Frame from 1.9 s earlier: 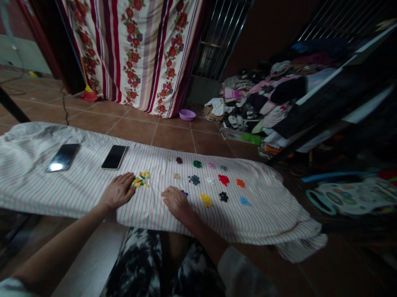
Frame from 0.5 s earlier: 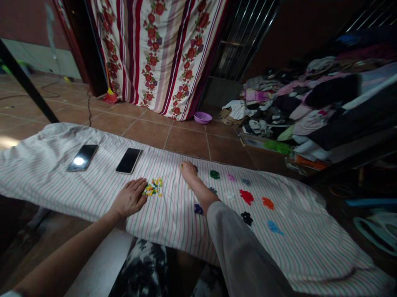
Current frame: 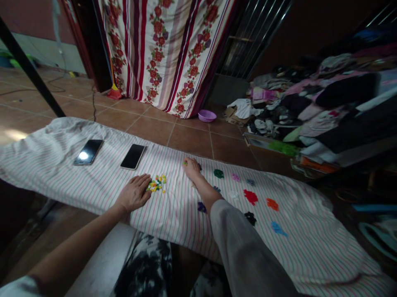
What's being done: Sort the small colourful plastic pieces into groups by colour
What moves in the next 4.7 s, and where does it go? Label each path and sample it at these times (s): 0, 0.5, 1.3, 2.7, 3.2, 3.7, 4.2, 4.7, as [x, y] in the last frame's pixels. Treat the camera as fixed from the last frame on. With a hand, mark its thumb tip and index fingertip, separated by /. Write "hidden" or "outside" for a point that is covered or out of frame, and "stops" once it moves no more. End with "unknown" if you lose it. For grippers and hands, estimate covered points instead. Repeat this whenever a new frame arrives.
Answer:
lime green plastic piece: hidden hidden [165, 181] [185, 163] [185, 162] hidden hidden hidden
right hand: [186, 163]/[185, 162] [173, 175]/[169, 174] [168, 184]/[164, 184] [186, 164]/[183, 164] [186, 164]/[183, 161] [190, 165]/[186, 160] [170, 176]/[168, 176] [164, 177]/[161, 175]

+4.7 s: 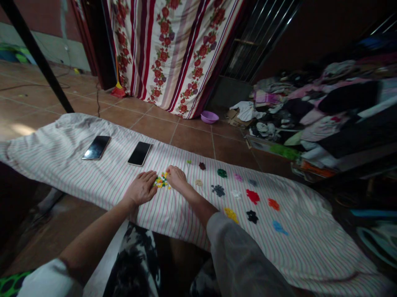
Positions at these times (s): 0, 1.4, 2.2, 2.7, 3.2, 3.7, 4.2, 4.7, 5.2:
lime green plastic piece: [166, 174] [191, 160] [188, 160] [189, 159] [188, 159] hidden hidden hidden hidden
right hand: [169, 175]/[167, 173] [193, 159]/[190, 158] [188, 161]/[186, 160] [190, 161]/[187, 159] [189, 160]/[186, 158] [187, 160]/[184, 157] [186, 160]/[184, 158] [187, 160]/[185, 156] [172, 175]/[169, 175]

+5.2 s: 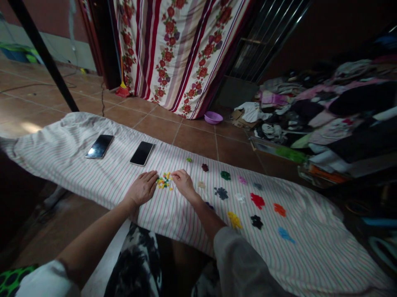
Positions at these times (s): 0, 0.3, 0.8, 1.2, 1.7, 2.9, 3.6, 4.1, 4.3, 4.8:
yellow plastic piece: hidden hidden [174, 181] [199, 186] [234, 210] hidden hidden hidden hidden hidden
right hand: [175, 176]/[171, 176] [172, 178]/[169, 178] [175, 182]/[173, 180] [201, 191]/[197, 185] [236, 215]/[230, 209] [231, 217]/[225, 212] [215, 210]/[209, 204] [178, 195]/[174, 191] [171, 191]/[166, 186] [168, 184]/[165, 181]

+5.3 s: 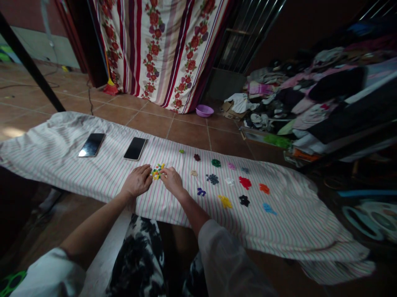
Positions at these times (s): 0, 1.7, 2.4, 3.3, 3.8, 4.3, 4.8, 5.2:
lime green plastic piece: [161, 172] hidden [183, 149] hidden hidden hidden hidden hidden

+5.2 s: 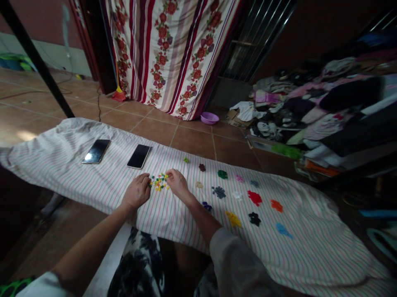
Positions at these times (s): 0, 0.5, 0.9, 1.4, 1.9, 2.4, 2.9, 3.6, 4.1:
lime green plastic piece: [167, 176] [187, 161] [189, 160] [187, 159] hidden hidden hidden hidden hidden
lime green plastic piece: hidden hidden hidden hidden hidden hidden [160, 174] [165, 166] [185, 162]
right hand: [169, 179]/[166, 175] [188, 164]/[184, 161] [192, 161]/[188, 158] [190, 162]/[185, 156] [191, 160]/[188, 153] [168, 170]/[162, 169] [162, 173]/[159, 175] [166, 169]/[163, 168] [185, 165]/[184, 162]

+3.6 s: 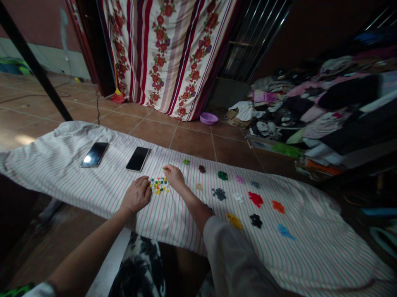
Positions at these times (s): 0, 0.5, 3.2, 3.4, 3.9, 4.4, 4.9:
lime green plastic piece: [164, 168] [184, 164] hidden hidden hidden hidden hidden
right hand: [166, 171]/[162, 170] [185, 166]/[183, 164] [140, 203]/[135, 198] [152, 191]/[145, 189] [158, 187]/[153, 182] [166, 185]/[161, 182] [162, 182]/[156, 180]

